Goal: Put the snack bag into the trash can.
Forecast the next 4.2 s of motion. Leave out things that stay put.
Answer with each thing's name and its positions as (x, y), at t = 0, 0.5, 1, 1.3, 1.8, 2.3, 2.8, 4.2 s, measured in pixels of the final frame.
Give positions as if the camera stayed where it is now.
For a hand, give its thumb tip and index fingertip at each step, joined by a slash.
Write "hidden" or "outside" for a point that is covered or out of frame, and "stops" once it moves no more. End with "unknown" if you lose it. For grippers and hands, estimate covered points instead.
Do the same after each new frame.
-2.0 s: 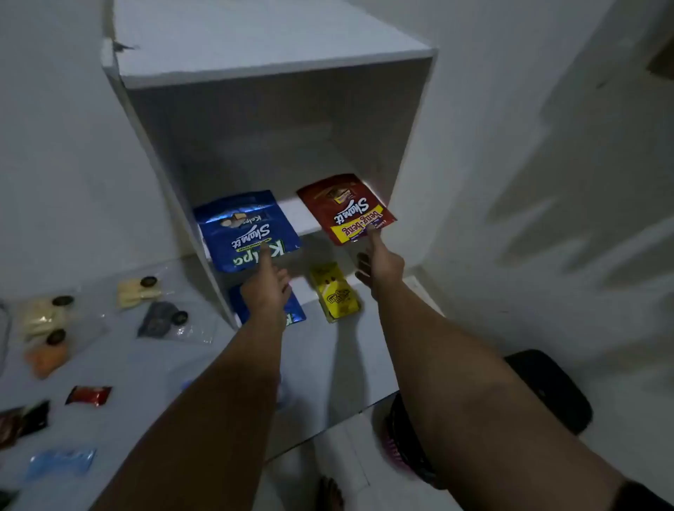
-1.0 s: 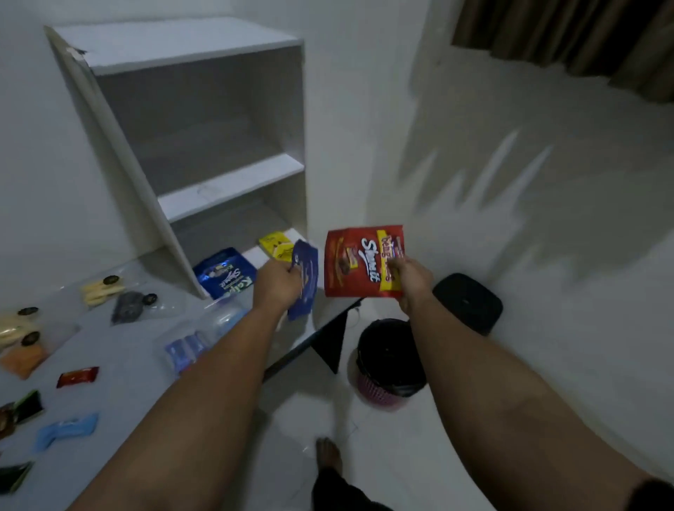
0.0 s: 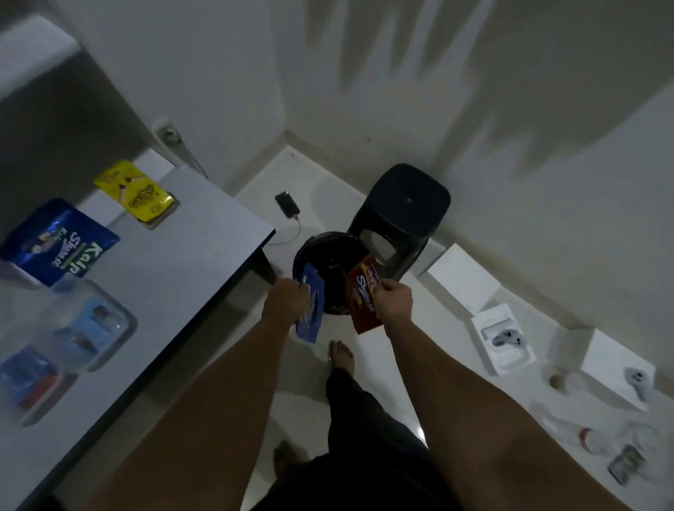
blue Kalpa snack bag: (311, 302) (329, 276) (329, 276) (329, 276) (329, 276) hidden hidden hidden
red Share It snack bag: (364, 294) (350, 291) (337, 288) stops
blue Kalpa snack bag: (59, 243) (59, 243) (59, 243) (59, 243) (59, 243) (45, 236) (59, 232) (288, 231)
yellow snack pack: (136, 193) (136, 193) (136, 193) (136, 193) (136, 193) (124, 185) (124, 189) (351, 243)
left hand: (303, 287)/(301, 295) (321, 239)/(316, 252) (213, 228)/(203, 239) (97, 253)/(92, 263) (42, 256)/(42, 261) (75, 249)/(29, 256) (76, 248)/(30, 262) (276, 241)/(281, 239)
right hand: (376, 290)/(371, 286) (364, 235)/(357, 235) (290, 223)/(288, 231) (203, 211)/(204, 219) (149, 204)/(156, 202) (109, 191)/(148, 169) (107, 201)/(144, 180) (355, 246)/(360, 243)

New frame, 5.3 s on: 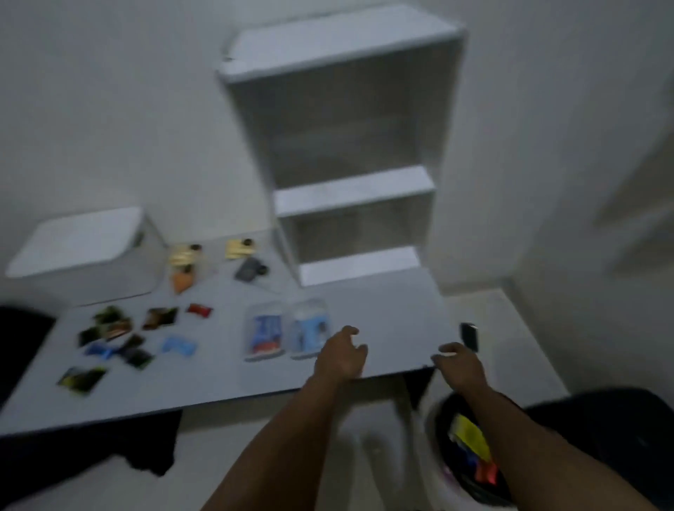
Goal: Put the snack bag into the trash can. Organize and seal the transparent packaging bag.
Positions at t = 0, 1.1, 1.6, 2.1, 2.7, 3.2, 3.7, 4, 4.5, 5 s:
larger clear bag of yellow sticks: (186, 254) (186, 254) (186, 254) (185, 248) (129, 235) (69, 237) (32, 252) (37, 244) (54, 245) (46, 247)
left hand: (365, 348)/(358, 335) (161, 259)/(164, 257) (182, 256)/(179, 244) (185, 256)/(176, 245) (117, 218)/(127, 229) (23, 214)/(29, 218) (5, 203)/(17, 220) (8, 195)/(9, 205) (33, 203)/(46, 212) (25, 205)/(38, 209)
right hand: (433, 363)/(438, 358) (199, 245)/(203, 244) (216, 242)/(221, 245) (207, 239)/(205, 240) (133, 226)/(134, 223) (60, 208)/(73, 213) (28, 205)/(47, 210) (41, 204)/(55, 207) (46, 203)/(46, 207) (39, 207)/(47, 210)

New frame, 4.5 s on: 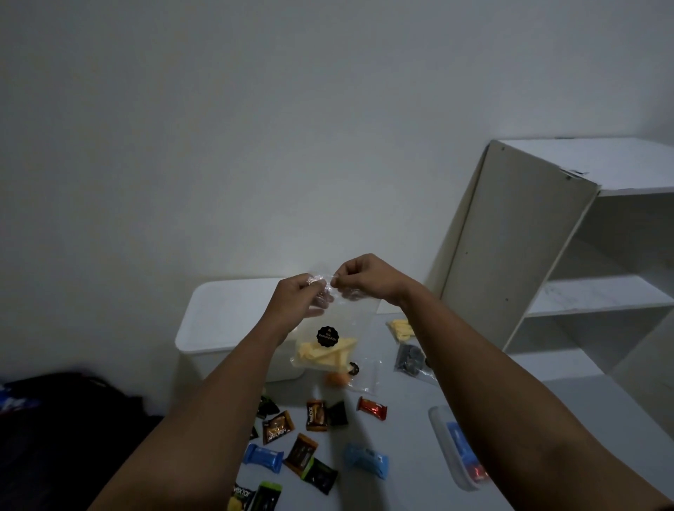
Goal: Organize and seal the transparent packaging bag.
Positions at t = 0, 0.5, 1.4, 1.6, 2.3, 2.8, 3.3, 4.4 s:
larger clear bag of yellow sticks: (327, 332) (320, 334) (307, 328) (308, 324) (322, 327) (325, 332) (316, 333) (339, 319)
left hand: (321, 282)/(327, 293) (319, 285)/(326, 289) (304, 279)/(308, 284) (303, 276)/(304, 278) (318, 279)/(321, 287) (318, 280)/(321, 292) (306, 278)/(316, 295) (313, 282)/(322, 298)
right hand: (334, 284)/(339, 289) (332, 288)/(333, 292) (339, 283)/(340, 288) (343, 275)/(343, 282) (338, 280)/(338, 285) (338, 287)/(340, 292) (332, 287)/(331, 292) (325, 274)/(318, 286)

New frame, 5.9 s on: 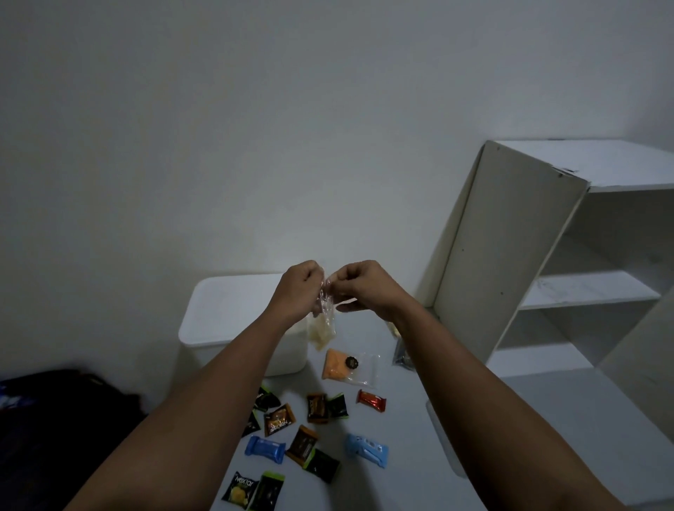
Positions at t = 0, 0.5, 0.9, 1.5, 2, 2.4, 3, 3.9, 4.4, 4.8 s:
larger clear bag of yellow sticks: (323, 319) (336, 296) (333, 291) (320, 326) (345, 314) (364, 309) (352, 301) (328, 287) stops
clear bag of orange snacks: (350, 366) (350, 366) (350, 366) (350, 366) (350, 366) (350, 366) (350, 366) (351, 363) (346, 352) (332, 353)
left hand: (316, 273)/(318, 288) (331, 279)/(325, 294) (330, 290)/(331, 305) (317, 279)/(320, 272) (318, 269)/(328, 280) (343, 297)/(349, 297) (341, 314)/(333, 308) (343, 348)/(329, 340) (342, 358)/(342, 365) (333, 326)/(336, 342)
right hand: (332, 289)/(331, 291) (339, 280)/(339, 288) (341, 295)/(338, 297) (355, 287)/(351, 294) (366, 273)/(364, 277) (388, 276)/(384, 281) (365, 301)/(360, 300) (370, 347)/(381, 355) (364, 353)/(365, 354) (346, 339)/(342, 335)

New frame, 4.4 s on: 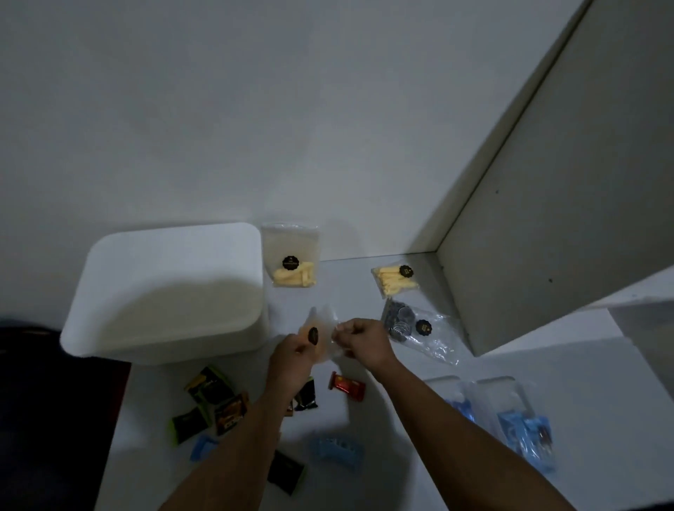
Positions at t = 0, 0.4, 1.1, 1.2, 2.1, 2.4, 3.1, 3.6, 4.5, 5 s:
clear bag of orange snacks: (315, 336) (283, 379) (242, 416) (239, 417) (242, 418) (239, 413) (244, 405) (246, 407) (243, 416) (225, 428)
left hand: (308, 348)/(308, 360) (283, 344)/(288, 365) (209, 385)/(211, 387) (206, 377)/(216, 394) (218, 361)/(231, 375) (214, 357)/(230, 369) (197, 349)/(228, 352) (202, 346)/(235, 355) (202, 350)/(207, 348) (205, 358)/(213, 396)
right hand: (338, 342)/(339, 343) (303, 360)/(297, 355) (248, 370)/(242, 380) (252, 362)/(243, 372) (245, 367)/(252, 364) (250, 363)/(257, 371) (269, 359)/(270, 355) (264, 363)/(270, 362) (250, 361)/(259, 364) (224, 382)/(219, 384)

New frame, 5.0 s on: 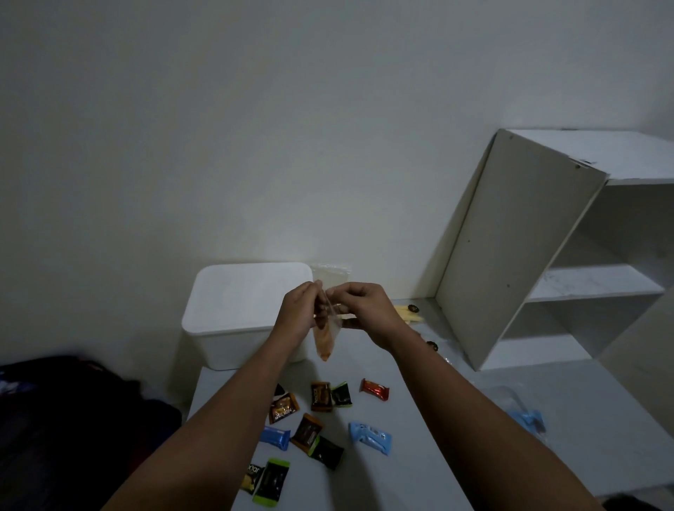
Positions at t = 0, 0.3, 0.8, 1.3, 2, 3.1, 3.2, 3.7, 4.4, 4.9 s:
clear bag of orange snacks: (326, 327) (334, 328) (327, 325) (331, 311) (343, 330) (361, 307) (356, 299) stops
smaller clear bag of yellow sticks: (410, 312) (410, 312) (410, 312) (410, 312) (410, 312) (410, 312) (410, 312) (410, 312) (407, 304) (381, 328)
left hand: (319, 286)/(323, 304) (319, 293)/(323, 306) (323, 295)/(325, 316) (330, 284)/(329, 300) (345, 320)/(345, 326) (357, 304)/(350, 298) (355, 296)/(343, 288) (396, 312)/(389, 307) (402, 310)/(397, 309) (382, 314)/(387, 324)
right hand: (332, 292)/(326, 299) (333, 298)/(329, 305) (337, 294)/(335, 299) (339, 299)/(339, 301) (355, 316)/(351, 316) (378, 306)/(376, 309) (373, 298)/(367, 298) (423, 303)/(427, 298) (416, 304)/(421, 301) (384, 327)/(389, 323)

